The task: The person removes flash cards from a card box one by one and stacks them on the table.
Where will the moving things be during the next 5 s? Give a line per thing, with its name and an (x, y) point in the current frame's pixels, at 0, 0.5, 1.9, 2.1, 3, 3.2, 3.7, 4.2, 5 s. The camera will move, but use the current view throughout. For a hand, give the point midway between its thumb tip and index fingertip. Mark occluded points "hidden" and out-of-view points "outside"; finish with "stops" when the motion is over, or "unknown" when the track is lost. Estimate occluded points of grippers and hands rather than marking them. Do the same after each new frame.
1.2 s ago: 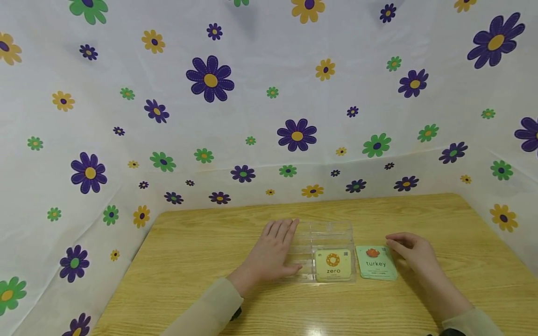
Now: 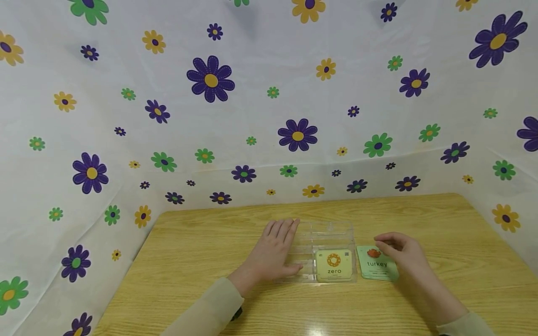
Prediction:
right hand: (360, 237) (355, 238) (345, 244) (344, 245) (340, 246) (340, 246) (338, 246) stops

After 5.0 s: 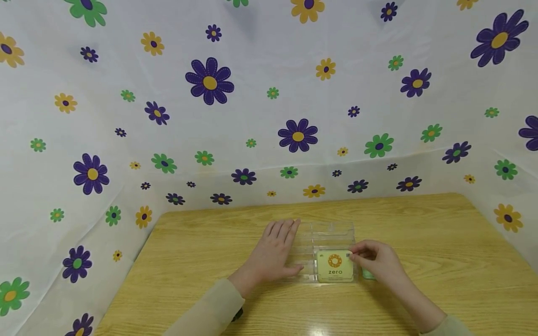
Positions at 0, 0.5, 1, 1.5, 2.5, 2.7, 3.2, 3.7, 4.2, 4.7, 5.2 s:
yellow "zero" flash card: (335, 265) (336, 264) (336, 265) (337, 264) (339, 262) (339, 261) (339, 261) (339, 258) (340, 256) (344, 254) (347, 253)
right hand: (336, 249) (336, 248) (335, 248) (337, 247) (338, 243) (339, 242) (339, 241) (340, 239) (341, 237) (344, 236) (347, 235)

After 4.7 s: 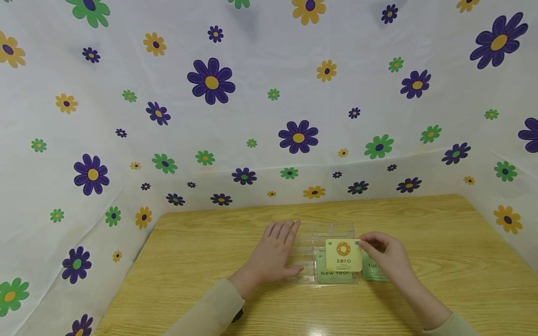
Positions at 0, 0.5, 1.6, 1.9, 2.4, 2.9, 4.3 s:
yellow "zero" flash card: (344, 255) (347, 255) (357, 252) (360, 252) (365, 252) (370, 252) (379, 257)
right hand: (344, 237) (348, 236) (357, 234) (360, 233) (365, 233) (369, 234) (377, 238)

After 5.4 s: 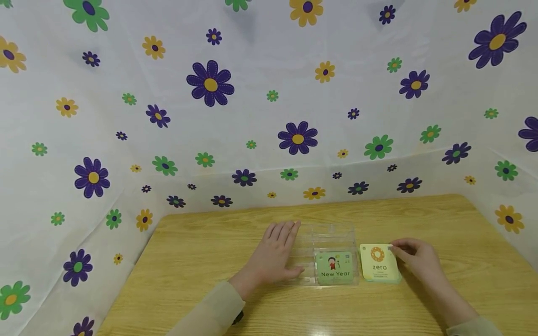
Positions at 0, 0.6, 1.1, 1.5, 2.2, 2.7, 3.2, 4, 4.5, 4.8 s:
right hand: (375, 241) (375, 241) (375, 241) (376, 241) (377, 240) (374, 239) (370, 238) (363, 238) (359, 239) (357, 240)

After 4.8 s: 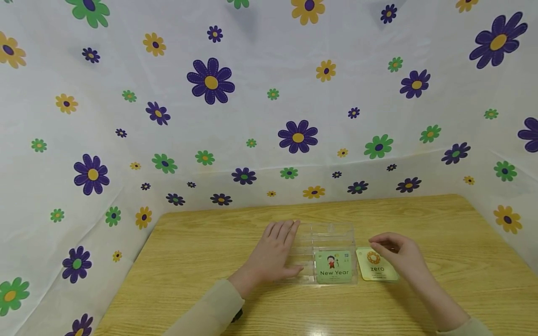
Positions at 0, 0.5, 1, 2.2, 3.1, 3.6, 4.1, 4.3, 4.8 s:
right hand: (356, 239) (352, 241) (349, 243) (341, 247) (337, 249) stops

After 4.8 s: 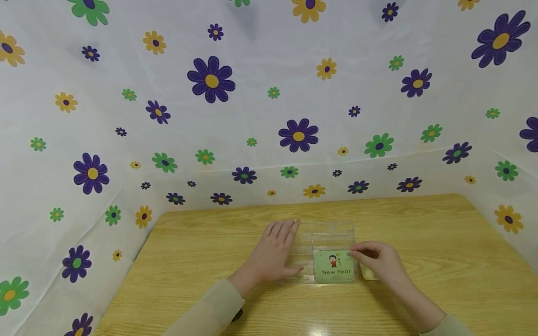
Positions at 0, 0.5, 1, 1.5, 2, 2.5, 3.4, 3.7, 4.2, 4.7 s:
green "New Year" flash card: (336, 265) (338, 264) (338, 262) (338, 261) (340, 257) (345, 254) (353, 252) (356, 251) (363, 249) (368, 249)
right hand: (337, 248) (338, 244) (339, 242) (340, 240) (341, 237) (346, 234) (354, 233) (357, 232) (363, 230) (369, 230)

